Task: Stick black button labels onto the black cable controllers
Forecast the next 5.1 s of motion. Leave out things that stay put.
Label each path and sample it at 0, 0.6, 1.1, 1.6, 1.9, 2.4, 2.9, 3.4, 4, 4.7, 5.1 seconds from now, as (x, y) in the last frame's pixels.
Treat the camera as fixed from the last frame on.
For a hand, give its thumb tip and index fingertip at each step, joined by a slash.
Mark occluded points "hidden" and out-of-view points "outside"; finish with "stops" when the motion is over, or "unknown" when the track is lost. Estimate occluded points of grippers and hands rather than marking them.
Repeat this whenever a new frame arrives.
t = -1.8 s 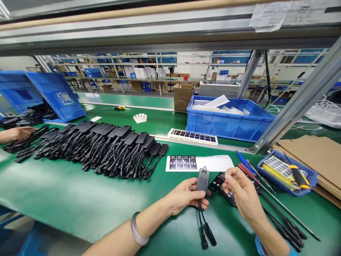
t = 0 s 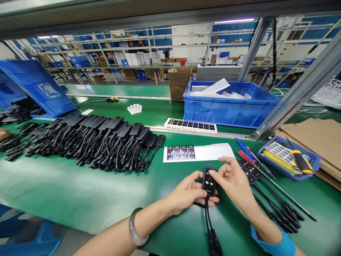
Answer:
black cable controller: (209, 182) (202, 177) (204, 184) (219, 189) stops
black cable controller: (160, 141) (160, 141) (160, 141) (160, 141) (160, 141) (161, 141) (176, 148) (203, 175) (207, 179) stops
black button label: (209, 182) (202, 176) (204, 184) (218, 188) stops
black button label: (191, 152) (191, 152) (191, 152) (191, 152) (191, 155) (206, 157) (211, 161) (210, 172) (208, 179) stops
left hand: (214, 191)/(210, 182) (203, 173)/(203, 172) (194, 169)/(194, 171) (182, 171)/(184, 161) (182, 170)/(184, 163) (158, 149)/(159, 146) (177, 154)/(176, 146) (205, 192)/(207, 170) (211, 192)/(210, 175) stops
right hand: (211, 170)/(217, 162) (207, 176)/(202, 161) (203, 189)/(198, 168) (197, 148)/(194, 146) (194, 147)/(195, 150) (217, 158)/(216, 160) (220, 162)/(220, 163) (216, 164)/(220, 168) (211, 167)/(214, 171) (211, 168)/(214, 171) (209, 168)/(216, 161)

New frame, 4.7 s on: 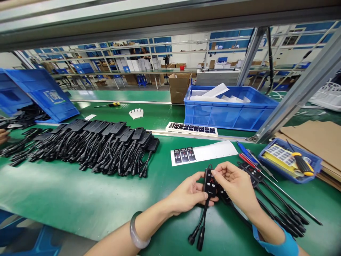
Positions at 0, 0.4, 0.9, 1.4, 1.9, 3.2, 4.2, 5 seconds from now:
black cable controller: (210, 183) (209, 183) (203, 176) (204, 178) (208, 190) stops
black cable controller: (153, 144) (153, 144) (153, 144) (153, 144) (153, 144) (170, 147) (209, 183) (211, 185)
black button label: (211, 183) (210, 183) (203, 176) (204, 178) (208, 190) stops
black button label: (191, 154) (191, 154) (191, 154) (191, 154) (191, 154) (214, 166) (212, 182) (213, 185)
left hand: (216, 196)/(213, 178) (216, 196)/(211, 179) (201, 171)/(205, 171) (200, 171)/(206, 171) (186, 175)/(185, 160) (169, 155)/(166, 142) (213, 198)/(210, 178) (215, 201)/(212, 181)
right hand: (213, 171)/(216, 174) (211, 171)/(218, 164) (204, 180)/(202, 161) (202, 186)/(202, 162) (200, 161)/(194, 154) (227, 165)/(224, 166) (215, 172)/(218, 176) (216, 173)/(219, 176)

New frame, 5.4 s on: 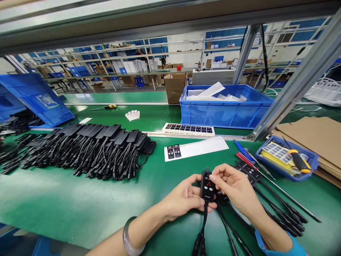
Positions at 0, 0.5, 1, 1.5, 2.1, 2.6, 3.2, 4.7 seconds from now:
black cable controller: (207, 186) (208, 187) (208, 188) (205, 184) (200, 182) (195, 190) stops
black cable controller: (149, 147) (149, 147) (149, 147) (149, 147) (149, 147) (149, 147) (149, 147) (206, 184)
black button label: (208, 186) (209, 187) (209, 188) (205, 183) (200, 180) (195, 190) stops
black button label: (177, 151) (177, 151) (177, 151) (177, 151) (177, 151) (177, 151) (173, 153) (207, 184)
left hand: (212, 203)/(209, 183) (213, 202)/(209, 184) (213, 203)/(210, 184) (202, 182)/(206, 181) (203, 180)/(202, 175) (163, 163)/(168, 163) (167, 165)/(171, 163) (208, 204)/(210, 178)
right hand: (210, 175)/(213, 178) (209, 175)/(213, 179) (209, 176)/(213, 178) (201, 185)/(203, 168) (202, 184)/(202, 163) (197, 203)/(188, 171) (177, 144)/(179, 148) (210, 173)/(213, 176)

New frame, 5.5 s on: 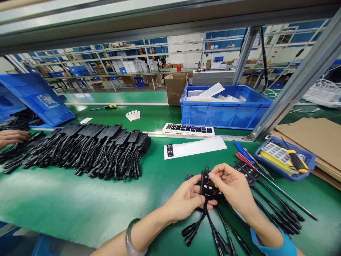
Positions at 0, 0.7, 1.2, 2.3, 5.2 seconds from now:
black cable controller: (207, 185) (208, 186) (201, 179) (184, 191) (184, 191)
black button label: (208, 185) (208, 186) (200, 178) (186, 192) (186, 192)
black button label: (170, 151) (170, 151) (170, 151) (170, 151) (249, 151)
left hand: (211, 199)/(211, 178) (213, 202)/(213, 183) (202, 179)/(204, 174) (192, 170)/(194, 156) (165, 135)/(158, 130)
right hand: (210, 174)/(213, 177) (209, 173)/(213, 165) (204, 180)/(199, 164) (178, 149)/(175, 151) (279, 153)/(273, 155)

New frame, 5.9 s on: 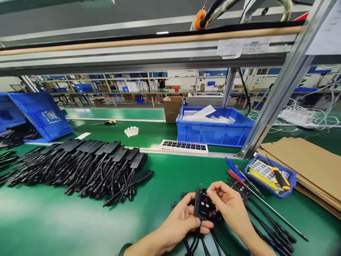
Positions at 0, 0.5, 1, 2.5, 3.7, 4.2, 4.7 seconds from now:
black cable controller: (202, 203) (205, 206) (205, 206) (196, 201) (167, 243) (175, 241) (187, 246)
black button label: (205, 203) (206, 205) (205, 206) (196, 201) hidden hidden hidden
black cable controller: hidden hidden hidden hidden (186, 213) (199, 214) (209, 218)
left hand: (207, 222)/(203, 199) (209, 224)/(206, 202) (209, 218)/(205, 203) (193, 194)/(197, 196) outside/(171, 234) outside/(196, 221) outside/(205, 220)
right hand: (208, 190)/(209, 194) (209, 191)/(210, 195) (206, 192)/(208, 198) (194, 217)/(195, 184) (193, 248)/outside (213, 242)/(213, 248) (226, 237)/(225, 242)

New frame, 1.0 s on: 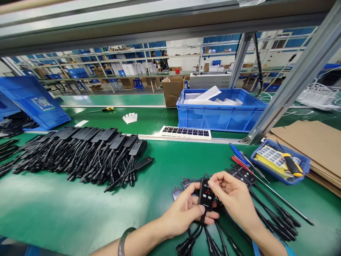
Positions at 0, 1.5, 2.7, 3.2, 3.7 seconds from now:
black cable controller: (207, 194) (197, 189) (167, 227) (175, 226) (187, 232)
black button label: (207, 194) (197, 189) hidden hidden hidden
black cable controller: hidden hidden (187, 201) (201, 202) (211, 205)
left hand: (212, 207)/(207, 191) (194, 182)/(199, 183) (168, 250)/(171, 220) outside/(198, 208) outside/(207, 207)
right hand: (209, 181)/(211, 186) (195, 204)/(197, 171) (193, 231)/(194, 240) (214, 226)/(214, 231) (228, 221)/(226, 226)

